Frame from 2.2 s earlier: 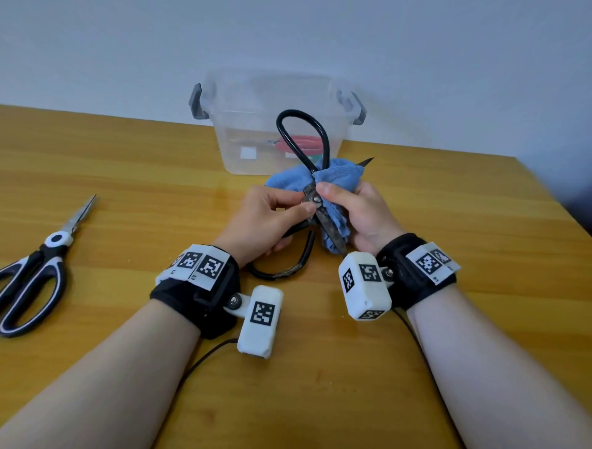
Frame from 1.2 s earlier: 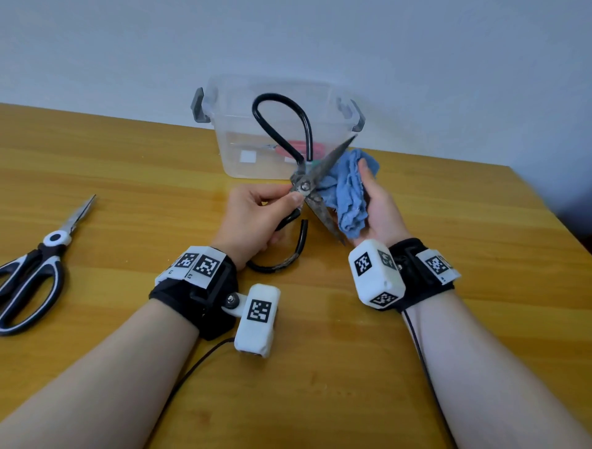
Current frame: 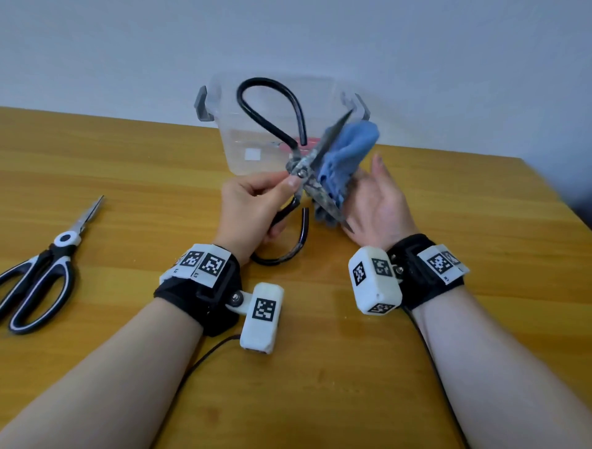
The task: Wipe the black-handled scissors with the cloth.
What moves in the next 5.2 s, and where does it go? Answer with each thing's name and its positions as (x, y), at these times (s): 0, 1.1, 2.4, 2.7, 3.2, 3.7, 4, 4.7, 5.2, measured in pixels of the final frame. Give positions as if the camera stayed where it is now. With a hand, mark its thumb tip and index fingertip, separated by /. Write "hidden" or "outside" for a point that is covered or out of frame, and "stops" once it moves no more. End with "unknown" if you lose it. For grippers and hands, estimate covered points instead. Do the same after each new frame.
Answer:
black-handled metal scissors: (302, 172) (282, 156) (324, 194) (329, 197) (312, 180) (310, 178) (291, 162) (314, 181) (305, 177)
blue cloth: (342, 165) (339, 186) (354, 181) (369, 176) (367, 178) (334, 184) (341, 184) (351, 169) (329, 176)
left hand: (293, 177)/(297, 179) (271, 162)/(271, 162) (316, 200)/(318, 199) (318, 201)/(320, 200) (302, 187)/(303, 185) (298, 183)/(298, 186) (280, 169)/(284, 169) (302, 186)/(310, 186) (299, 183)/(306, 182)
right hand: (363, 152)/(321, 159) (336, 175)/(330, 184) (343, 174)/(338, 176) (364, 161)/(356, 163) (364, 154)/(343, 165) (317, 192)/(313, 196) (325, 187)/(324, 195) (355, 158)/(330, 165) (320, 185)/(305, 189)

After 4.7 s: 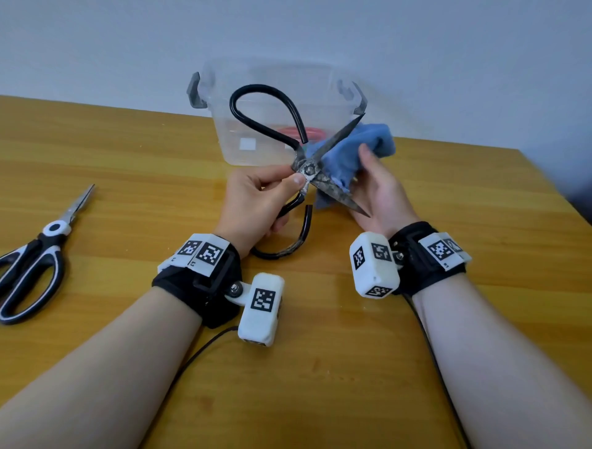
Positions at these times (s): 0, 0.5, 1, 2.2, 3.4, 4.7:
black-handled metal scissors: (310, 169) (301, 166) (314, 181) (281, 148) (285, 36) (310, 121)
blue cloth: (348, 157) (325, 165) (338, 178) (327, 178) (391, 210) (391, 210)
left hand: (298, 175)/(306, 174) (294, 171)/(302, 170) (310, 187)/(318, 180) (271, 156)/(269, 153) (287, 44)/(309, 54) outside/(281, 53)
right hand: (352, 147)/(326, 154) (317, 174)/(301, 178) (326, 169)/(320, 171) (321, 181)/(316, 186) (335, 97)/(324, 134) (390, 100)/(367, 105)

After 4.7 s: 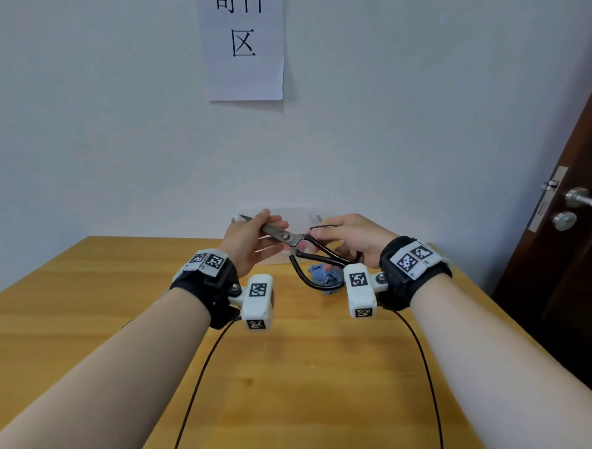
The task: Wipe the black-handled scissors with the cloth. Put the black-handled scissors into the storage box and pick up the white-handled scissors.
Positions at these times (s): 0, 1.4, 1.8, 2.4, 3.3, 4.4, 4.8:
black-handled metal scissors: (292, 240) (278, 239) stops
white-and-black-handled scissors: hidden hidden hidden (241, 306) (304, 258) (282, 260) (266, 249)
blue cloth: (326, 277) (326, 277) (326, 277) (326, 277) (326, 277) (330, 269) (315, 251)
left hand: (268, 210)/(280, 221) (226, 230)/(235, 226) (203, 267)/(212, 270) (255, 287)/(248, 291) (278, 277)/(288, 272) (286, 259)/(289, 266) (269, 247)/(274, 253)
right hand: (311, 235)/(309, 235) (303, 210)/(301, 214) (312, 258)/(311, 260) (308, 291)/(325, 290) (298, 272)/(305, 281) (337, 249)/(345, 265) (327, 252)/(330, 253)

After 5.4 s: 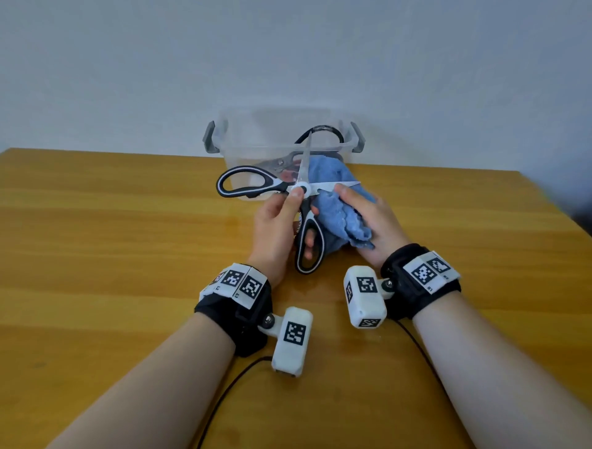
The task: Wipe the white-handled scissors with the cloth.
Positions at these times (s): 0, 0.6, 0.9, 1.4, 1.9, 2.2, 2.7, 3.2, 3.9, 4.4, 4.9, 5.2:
white-and-black-handled scissors: (302, 190) (280, 186) (275, 185) (277, 185) (301, 192) (309, 197) (288, 189) (296, 193) (295, 192) (297, 192) (300, 192) (285, 185)
blue cloth: (338, 204) (321, 205) (352, 189) (341, 166) (328, 196) (337, 206) (326, 210) (319, 224) (321, 225) (332, 214) (327, 218) (356, 197)
left hand: (299, 188)/(306, 205) (275, 179)/(305, 208) (272, 180)/(296, 212) (273, 178)/(297, 204) (298, 186)/(320, 210) (306, 191)/(322, 220) (287, 186)/(295, 209) (296, 188)/(296, 215) (293, 188)/(299, 220) (296, 187)/(300, 223) (298, 188)/(301, 220) (283, 182)/(294, 212)
right hand: (331, 188)/(326, 195) (330, 193)/(315, 201) (382, 171)/(360, 173) (341, 182)/(333, 179) (319, 209)/(314, 212) (330, 210)/(336, 224) (322, 206)/(326, 186) (310, 207)/(311, 198) (314, 204)/(311, 208) (335, 191)/(331, 195) (328, 194)/(326, 193) (369, 180)/(368, 172)

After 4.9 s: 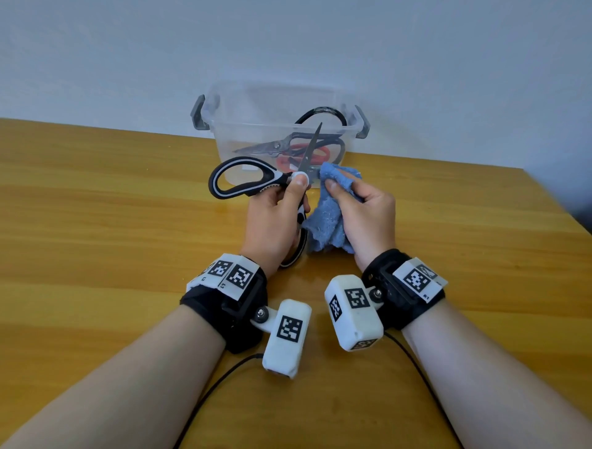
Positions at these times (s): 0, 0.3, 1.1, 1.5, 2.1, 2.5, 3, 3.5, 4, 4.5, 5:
white-and-black-handled scissors: (301, 179) (284, 169) (297, 176) (301, 179) (301, 179) (307, 181) stops
blue cloth: (330, 208) (362, 187) (328, 192) (331, 192) (337, 195) (335, 196) (339, 198) (346, 198) (339, 200) (328, 211) (330, 209)
left hand: (299, 174)/(300, 209) (282, 166)/(293, 200) (297, 172)/(302, 205) (302, 175)/(301, 211) (302, 174)/(306, 212) (306, 179)/(306, 213) (308, 180)/(307, 216) (310, 183)/(309, 215) (312, 182)/(310, 216) (307, 182)/(307, 215) (306, 181)/(307, 215)
right hand: (331, 182)/(329, 181) (375, 168)/(375, 160) (315, 188)/(321, 166) (318, 182)/(322, 174) (334, 179)/(335, 170) (335, 181)/(335, 172) (341, 178)/(339, 173) (350, 176)/(351, 174) (338, 176)/(341, 174) (329, 183)/(330, 178) (324, 185)/(326, 182)

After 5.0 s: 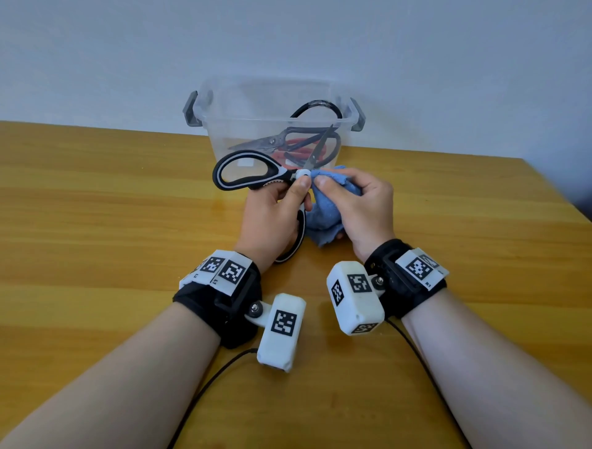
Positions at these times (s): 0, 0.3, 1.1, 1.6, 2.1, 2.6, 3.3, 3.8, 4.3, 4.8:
white-and-black-handled scissors: (303, 176) (305, 178) (295, 172) (304, 176) (306, 178) (301, 176) (303, 178) (314, 188) (330, 194) (307, 183)
blue cloth: (327, 204) (339, 197) (340, 189) (355, 186) (329, 201) (353, 179) (346, 181) (335, 196) (367, 183) (347, 160)
left hand: (301, 176)/(303, 210) (304, 175)/(306, 211) (295, 169)/(299, 205) (303, 172)/(304, 210) (305, 174)/(304, 212) (300, 170)/(303, 204) (305, 180)/(306, 193) (313, 194)/(302, 209) (328, 202)/(312, 218) (306, 184)/(311, 195)
right hand: (319, 179)/(321, 176) (343, 167)/(344, 174) (344, 165)/(347, 160) (365, 162)/(367, 164) (329, 175)/(331, 170) (360, 145)/(354, 167) (355, 154)/(354, 165) (325, 183)/(325, 172) (376, 162)/(381, 155) (344, 183)/(332, 160)

